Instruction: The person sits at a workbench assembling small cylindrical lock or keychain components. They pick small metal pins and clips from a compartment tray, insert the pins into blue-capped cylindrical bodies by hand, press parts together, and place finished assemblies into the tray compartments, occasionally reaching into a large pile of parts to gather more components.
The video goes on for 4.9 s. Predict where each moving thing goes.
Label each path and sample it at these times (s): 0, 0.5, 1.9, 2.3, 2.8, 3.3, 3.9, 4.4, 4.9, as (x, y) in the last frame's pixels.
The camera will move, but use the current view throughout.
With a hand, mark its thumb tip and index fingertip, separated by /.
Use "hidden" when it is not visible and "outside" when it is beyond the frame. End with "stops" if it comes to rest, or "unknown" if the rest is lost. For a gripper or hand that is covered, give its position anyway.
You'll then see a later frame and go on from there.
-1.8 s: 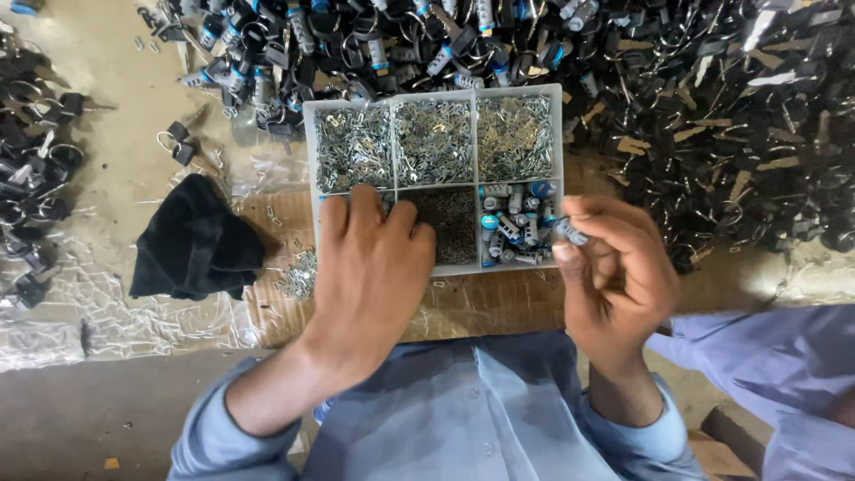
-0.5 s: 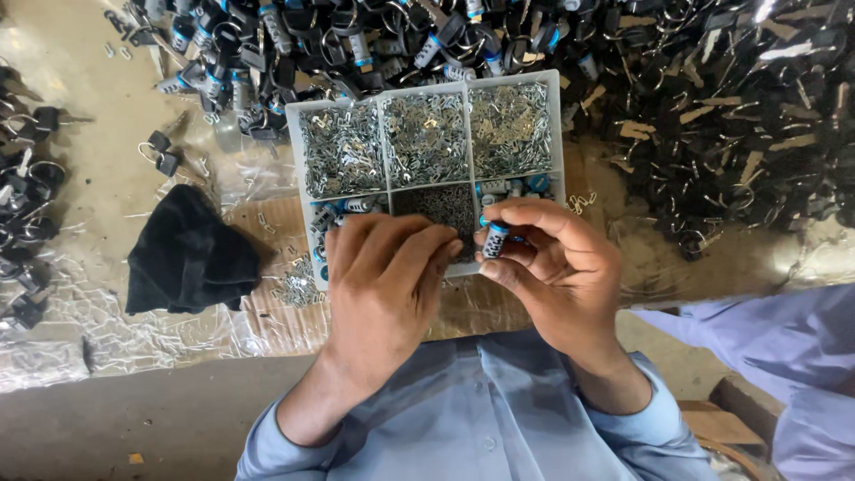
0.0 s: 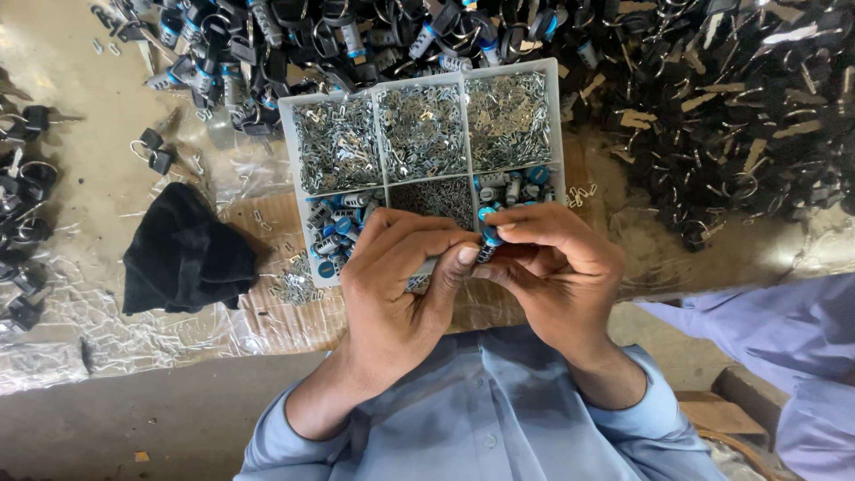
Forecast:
grey lock cylinder with blue cap: (489, 244) (486, 241) (479, 244) (503, 224) (488, 235) (478, 242) (478, 250) (609, 324) (583, 356)
left hand: (472, 247)/(467, 238) (470, 252)/(463, 239) (457, 250)/(445, 243) (432, 231)/(443, 203) (462, 241)/(453, 229) (463, 251)/(446, 233) (462, 254)/(451, 234) (619, 220)/(646, 204) (627, 165)/(686, 137)
right hand: (488, 261)/(504, 230) (484, 257)/(499, 235) (471, 265)/(483, 230) (495, 246)/(515, 201) (482, 255)/(498, 215) (477, 255)/(484, 227) (474, 261)/(488, 236) (584, 342)/(620, 311) (571, 373)/(596, 349)

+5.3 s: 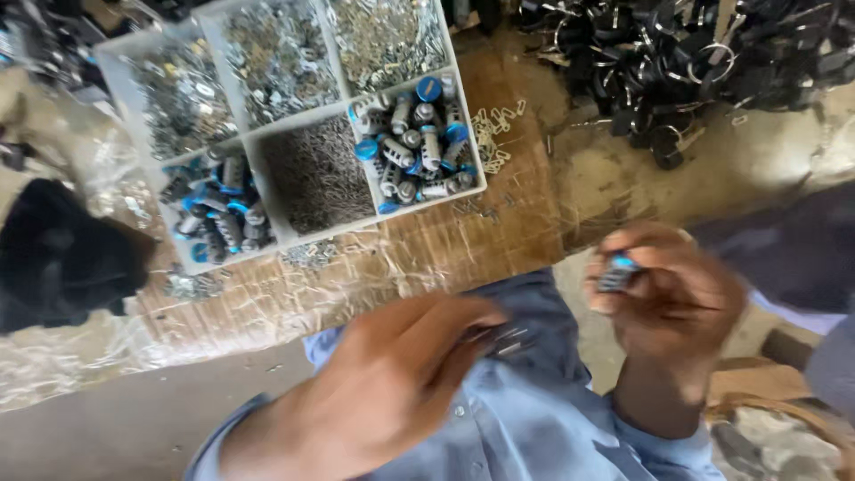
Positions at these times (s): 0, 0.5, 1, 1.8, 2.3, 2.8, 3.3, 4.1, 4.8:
grey lock cylinder with blue cap: (616, 274) (583, 174) (616, 213) (421, 355) (409, 339) (417, 324) (437, 330) (394, 334) (440, 332)
pair of black-headed keys on a ring: (505, 339) (529, 228) stops
left hand: (475, 344)/(483, 308) (495, 262)/(507, 230) (388, 317)/(395, 306) (344, 328)/(327, 290) (349, 348)/(337, 328) (374, 339)/(370, 322) (373, 323)/(349, 287) (371, 372)/(380, 348) (385, 310)/(345, 255)
right hand: (600, 303)/(645, 251) (560, 199)/(605, 167) (594, 242)/(652, 181) (414, 383)/(420, 338) (408, 369)/(406, 317) (415, 359)/(415, 311) (434, 359)/(432, 307) (403, 370)/(397, 327) (441, 366)/(442, 312)

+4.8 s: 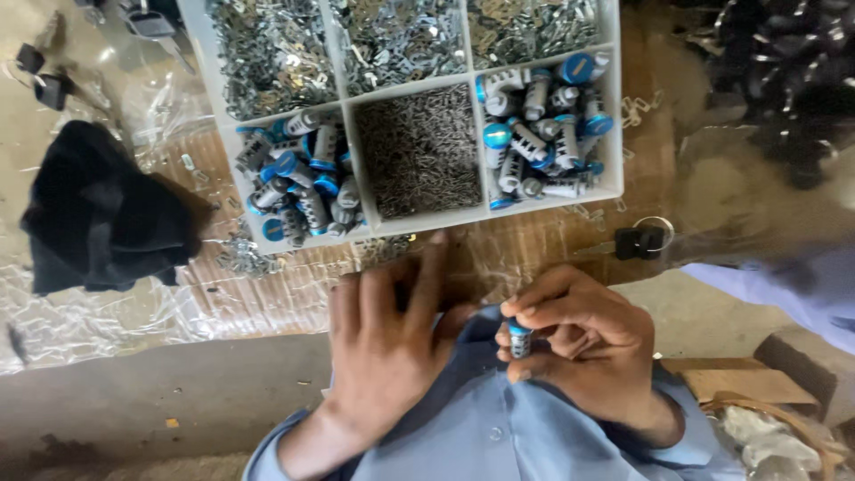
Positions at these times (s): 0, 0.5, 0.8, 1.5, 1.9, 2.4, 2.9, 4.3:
grey lock cylinder with blue cap: (520, 338) (514, 341) (508, 339) (534, 357) (584, 346) (504, 329) (440, 370) (535, 345)
left hand: (456, 306)/(425, 246) (453, 314)/(407, 245) (410, 331)/(411, 322) (529, 355)/(513, 305) (514, 331)/(535, 306) (480, 365)/(502, 344) (426, 395)/(422, 388) (438, 289)/(429, 254)
right hand: (515, 373)/(527, 318) (509, 377)/(518, 328) (502, 371)/(513, 317) (536, 389)/(548, 332) (573, 374)/(593, 324) (504, 364)/(509, 320) (450, 403)/(437, 357) (523, 371)/(532, 323)

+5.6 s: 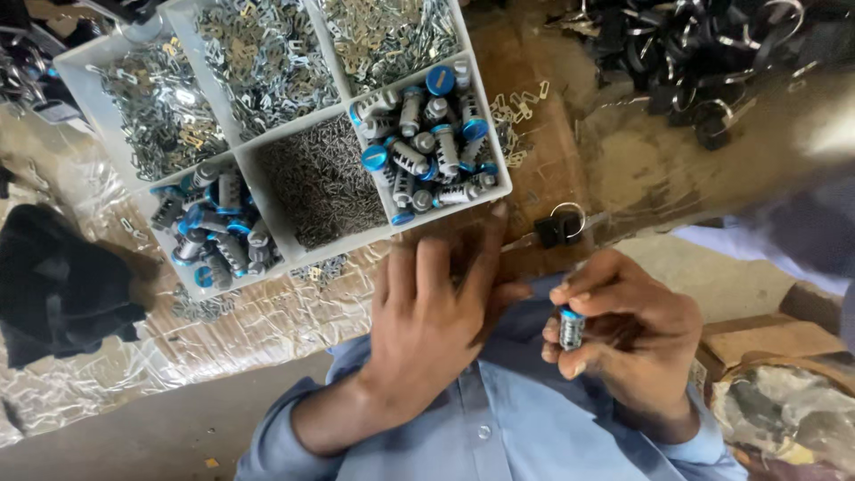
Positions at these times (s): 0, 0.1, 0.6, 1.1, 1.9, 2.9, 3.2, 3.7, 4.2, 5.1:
grey lock cylinder with blue cap: (570, 327) (573, 341) (490, 338) (724, 269) (402, 390) (485, 390) hidden hidden hidden hidden
pair of black-headed keys on a ring: (557, 227) (557, 227) (557, 227) (565, 224) (340, 398) hidden hidden hidden hidden hidden
grey lock cylinder with blue cap: (374, 158) (374, 158) (374, 158) (374, 158) (374, 158) (374, 158) (374, 158) (381, 120) (361, 143) (346, 168)
left hand: (501, 280)/(487, 219) (488, 289)/(468, 250) (478, 351)/(472, 345) (523, 272)/(543, 224) (382, 380)/(368, 371) (470, 442)/(475, 427) (278, 288)/(260, 264) (304, 175)/(289, 171) (326, 195)/(295, 177) (313, 208)/(280, 189)
right hand: (562, 362)/(575, 307) (563, 360)/(573, 311) (495, 367)/(491, 319) (735, 267)/(742, 239) (414, 394)/(404, 381) (498, 400)/(517, 388) (455, 322)/(453, 269) (394, 134)/(381, 75) (387, 152)/(369, 114) (370, 182)/(357, 145)

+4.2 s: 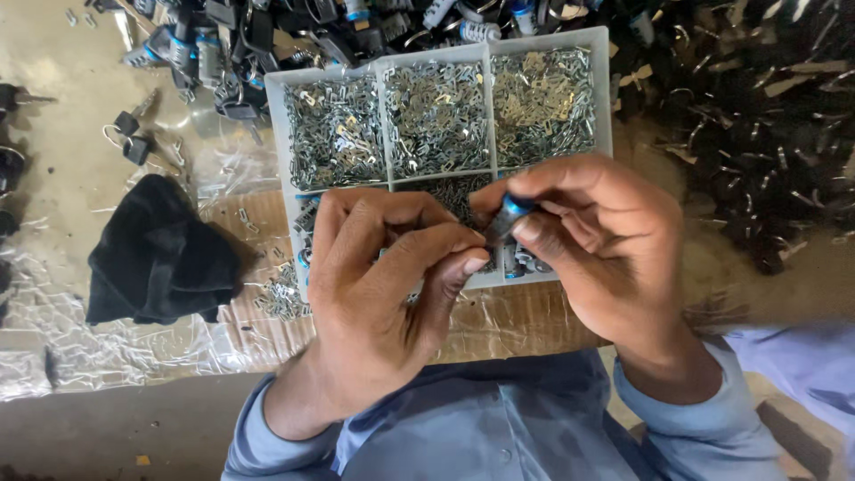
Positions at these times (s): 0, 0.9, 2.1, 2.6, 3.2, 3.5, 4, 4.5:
grey lock cylinder with blue cap: (508, 215) (492, 233) (482, 238) (487, 235) (473, 250) (496, 219) (500, 222) (496, 228)
left hand: (474, 252)/(464, 234) (464, 260)/(448, 241) (465, 258)/(430, 238) (462, 251)/(432, 252) (471, 265)/(443, 252) (447, 219)/(446, 203) (474, 248)/(468, 227) (464, 246)/(461, 229)
right hand: (521, 226)/(520, 194) (501, 246)/(507, 217) (493, 241)/(490, 227) (496, 241)/(499, 218) (494, 247)/(487, 236) (503, 237)/(507, 190) (508, 235)/(515, 193) (506, 232)/(511, 200)

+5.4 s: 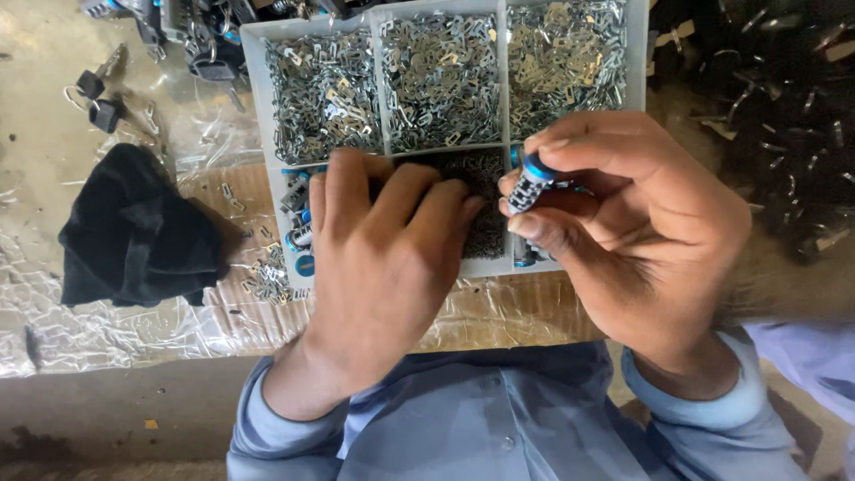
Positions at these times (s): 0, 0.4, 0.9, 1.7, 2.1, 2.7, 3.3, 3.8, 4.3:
grey lock cylinder with blue cap: (530, 183) (516, 210) (530, 185) (474, 293) (701, 424) (560, 382) (764, 302) (704, 337) (456, 412)
pair of black-headed keys on a ring: hidden hidden hidden hidden hidden hidden (679, 278) (649, 286) (649, 286)
left hand: (469, 205)/(459, 178) (494, 233)/(472, 220) (470, 206)/(451, 188) (471, 306)/(445, 260) (528, 340)/(544, 305) (828, 108)/(833, 109) (636, 324)/(666, 303) (458, 347)/(466, 341) (351, 370)/(349, 345)
right hand: (525, 212)/(551, 147) (518, 231)/(535, 183) (526, 208)/(556, 145) (482, 290)/(497, 275) (673, 435)/(720, 412) (555, 408)/(577, 376) (729, 327)/(811, 289) (680, 354)/(739, 314) (456, 441)/(453, 405)

